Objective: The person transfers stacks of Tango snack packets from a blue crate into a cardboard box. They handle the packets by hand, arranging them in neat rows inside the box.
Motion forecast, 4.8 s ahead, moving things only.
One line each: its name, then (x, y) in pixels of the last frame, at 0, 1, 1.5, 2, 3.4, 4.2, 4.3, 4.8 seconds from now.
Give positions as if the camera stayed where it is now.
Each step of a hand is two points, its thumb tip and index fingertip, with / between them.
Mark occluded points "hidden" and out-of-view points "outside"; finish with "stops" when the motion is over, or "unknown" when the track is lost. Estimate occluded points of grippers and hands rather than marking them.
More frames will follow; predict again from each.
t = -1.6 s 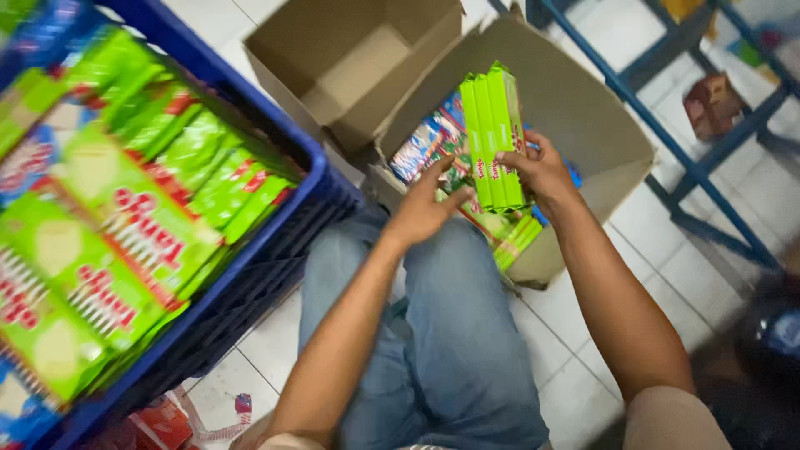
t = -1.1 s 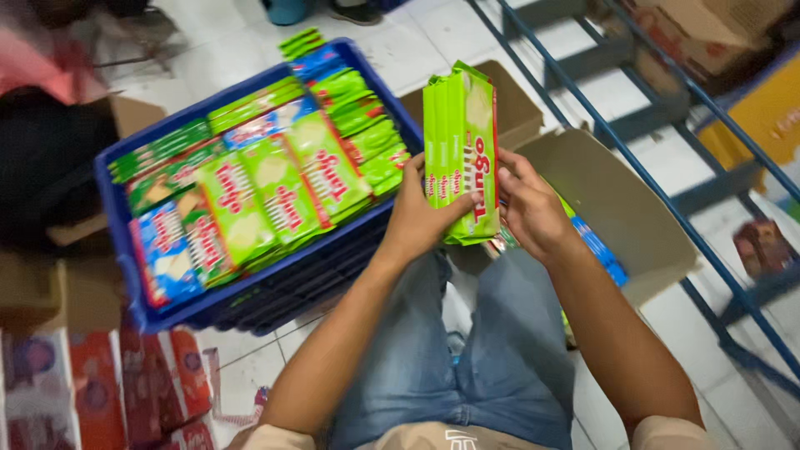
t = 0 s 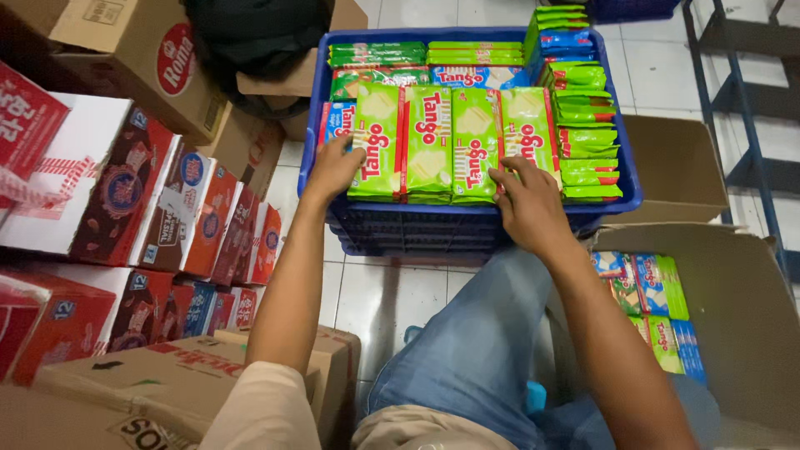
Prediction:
stack of lime-green Tango packets: (375, 141) (392, 143) stops
stack of lime-green Tango packets: hidden (638, 357) (638, 357) (632, 347) (585, 157) (338, 134) (347, 134) (354, 142)
left hand: (371, 166)/(360, 141) (714, 289)/(728, 273) (728, 321)/(740, 320) (690, 322)/(700, 322) (555, 176)/(512, 121) (342, 130)/(339, 126) (344, 130)/(338, 129) (353, 141)/(343, 141)
right hand: (498, 202)/(490, 178) (654, 306)/(661, 298) (625, 373)/(649, 369) (615, 361)/(650, 361) (574, 194)/(592, 180) (394, 206)/(389, 163) (394, 207)/(390, 164) (402, 215)/(390, 165)

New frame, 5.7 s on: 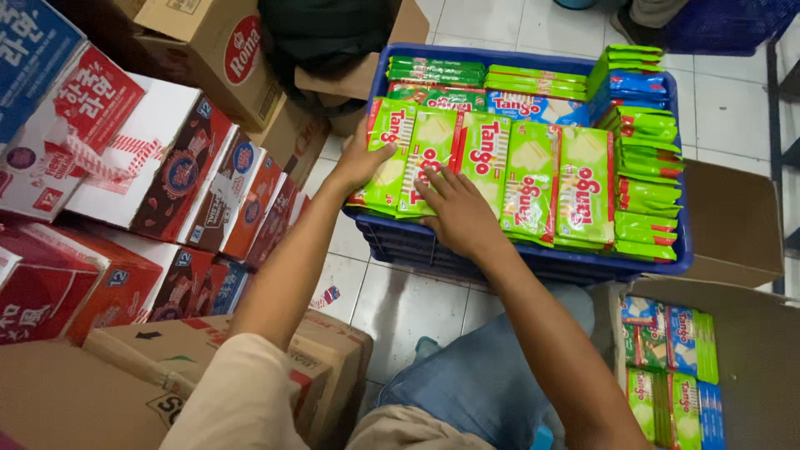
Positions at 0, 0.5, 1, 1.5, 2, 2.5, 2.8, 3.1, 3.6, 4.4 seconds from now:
stack of lime-green Tango packets: (385, 155) (385, 159) (384, 158) (386, 156) (418, 157) stops
stack of lime-green Tango packets: (685, 410) (685, 410) (685, 410) (685, 410) (685, 410) (685, 410) (685, 410) (685, 410) (685, 410) (709, 415)
left hand: (400, 153)/(370, 121) (419, 143)/(401, 111) (420, 143)/(400, 109) (434, 149)/(414, 110) (463, 160)/(466, 123) (733, 376)/(741, 373) (694, 357)/(703, 361) (701, 371)/(713, 376) (706, 371)/(722, 375) (688, 368)/(700, 372)
right hand: (424, 230)/(416, 190) (420, 203)/(428, 164) (421, 201)/(429, 162) (420, 199)/(429, 160) (513, 240)/(522, 212) (669, 404)/(677, 404) (587, 409)/(589, 410) (567, 405)/(564, 400) (660, 418)/(711, 428) (680, 415)/(718, 437)

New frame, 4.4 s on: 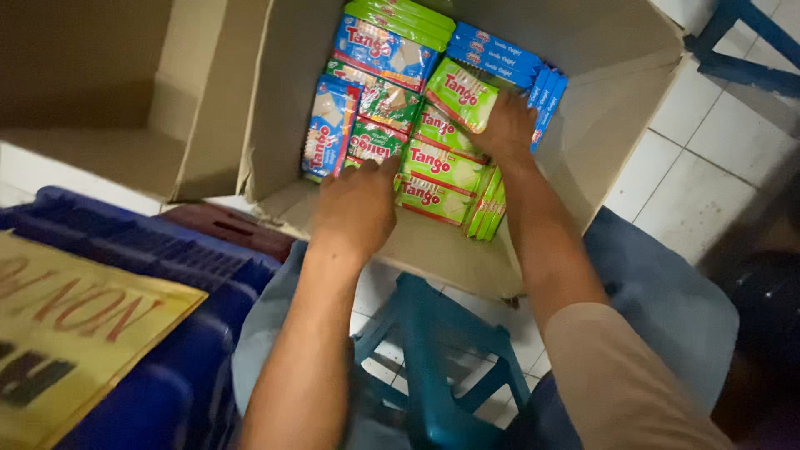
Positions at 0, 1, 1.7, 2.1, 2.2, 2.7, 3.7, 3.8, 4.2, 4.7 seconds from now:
stack of lime-green Tango packets: (472, 98) (501, 135) (446, 108) hidden hidden outside outside outside outside outside
left hand: (385, 202)/(397, 167) (480, 340)/(473, 328) (482, 410)/(492, 356) outside outside outside outside outside outside outside
right hand: (465, 137)/(501, 97) (510, 188)/(556, 137) (471, 166)/(480, 131) unknown

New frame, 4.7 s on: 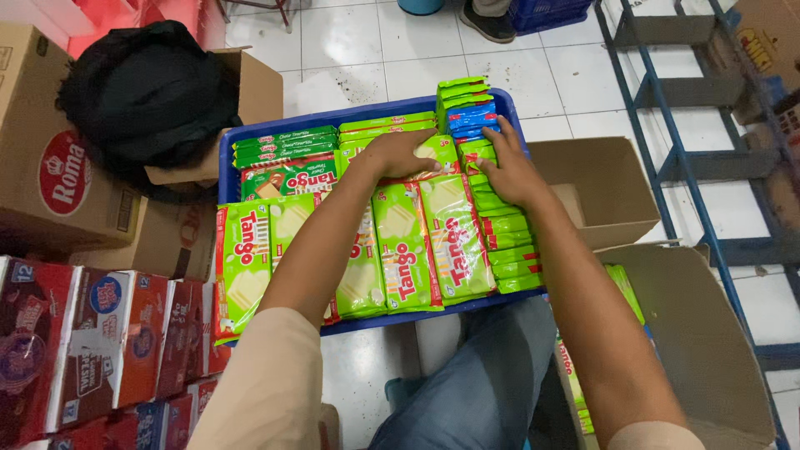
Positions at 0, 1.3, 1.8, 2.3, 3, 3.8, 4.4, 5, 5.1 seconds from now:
stack of lime-green Tango packets: hidden hidden hidden hidden (544, 358) (574, 329) (654, 188) (253, 132) (248, 149)
left hand: (444, 170)/(437, 136) (393, 168)/(385, 146) (424, 176)/(424, 138) (678, 351)/(686, 347) (601, 279)/(613, 267) (608, 279)/(612, 268) (678, 280)/(591, 184) (269, 144)/(233, 90) (261, 155)/(250, 108)
right hand: (479, 166)/(483, 136) (483, 178)/(497, 152) (536, 164)/(533, 153) (667, 315)/(665, 314) (530, 324)/(531, 332) (588, 336)/(598, 367) (670, 268)/(681, 235) (383, 198)/(393, 175) (391, 196)/(389, 174)

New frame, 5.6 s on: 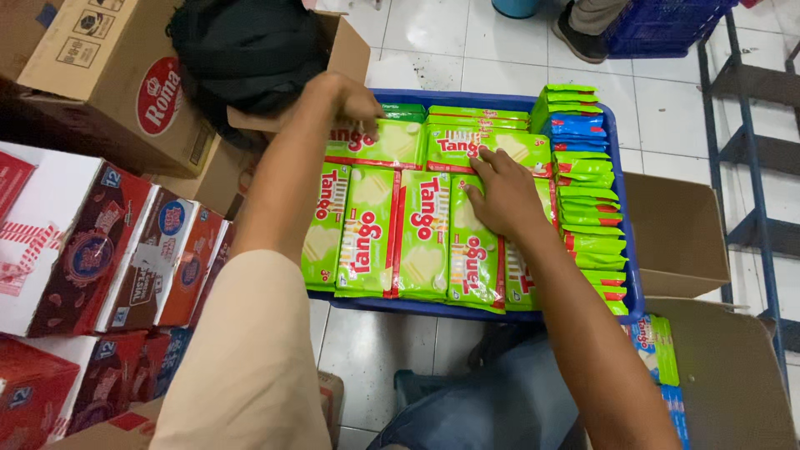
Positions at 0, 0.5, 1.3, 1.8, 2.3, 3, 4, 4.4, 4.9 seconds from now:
stack of dark green Tango packets: (620, 351) (620, 351) (620, 351) (620, 351) (620, 351) (620, 351) (616, 359) (681, 422) outside
left hand: (380, 143)/(369, 138) (398, 139)/(392, 130) (378, 178)/(353, 136) (379, 179)/(372, 143) (459, 225)/(481, 193) (716, 353)/(736, 351) (649, 325)/(679, 328) (668, 358)/(678, 354) (733, 367)/outside
right hand: (468, 194)/(473, 164) (468, 192)/(471, 168) (455, 192)/(468, 160) (455, 195)/(468, 162) (528, 263)/(535, 212) (591, 420)/(598, 423) (603, 362)/(606, 389) (667, 431)/outside outside

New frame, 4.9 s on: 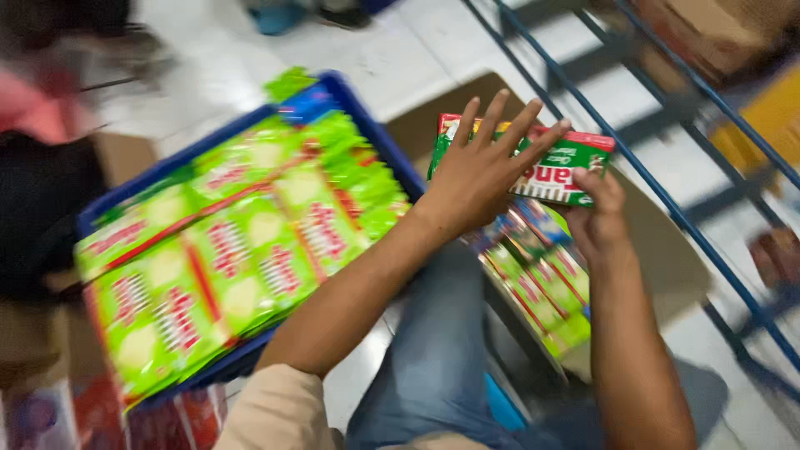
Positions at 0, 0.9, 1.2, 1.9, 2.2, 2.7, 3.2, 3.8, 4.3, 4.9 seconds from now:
stack of dark green Tango packets: (522, 160) (243, 130) (252, 135) (259, 135) (259, 136) (258, 128) (243, 137) stops
stack of dark green Tango packets: (533, 228) (533, 228) (533, 228) (533, 228) (533, 228) (533, 228) (533, 228) (533, 228) (525, 222) (589, 245)
left hand: (509, 213)/(559, 127) (251, 152)/(237, 100) (258, 139)/(251, 115) (264, 133)/(257, 109) (265, 130)/(258, 106) (307, 142)/(299, 115) (543, 212)/(545, 203) (501, 221)/(499, 223) (500, 210)/(499, 213) (513, 240)/(515, 232)
right hand: (568, 167)/(568, 161) (328, 169)/(330, 145) (324, 166)/(328, 142) (327, 166)/(330, 141) (328, 165)/(330, 140) (332, 161)/(335, 136) (541, 212)/(537, 188) (522, 306)/(523, 313) (523, 245)/(532, 269) (588, 269)/(581, 285)

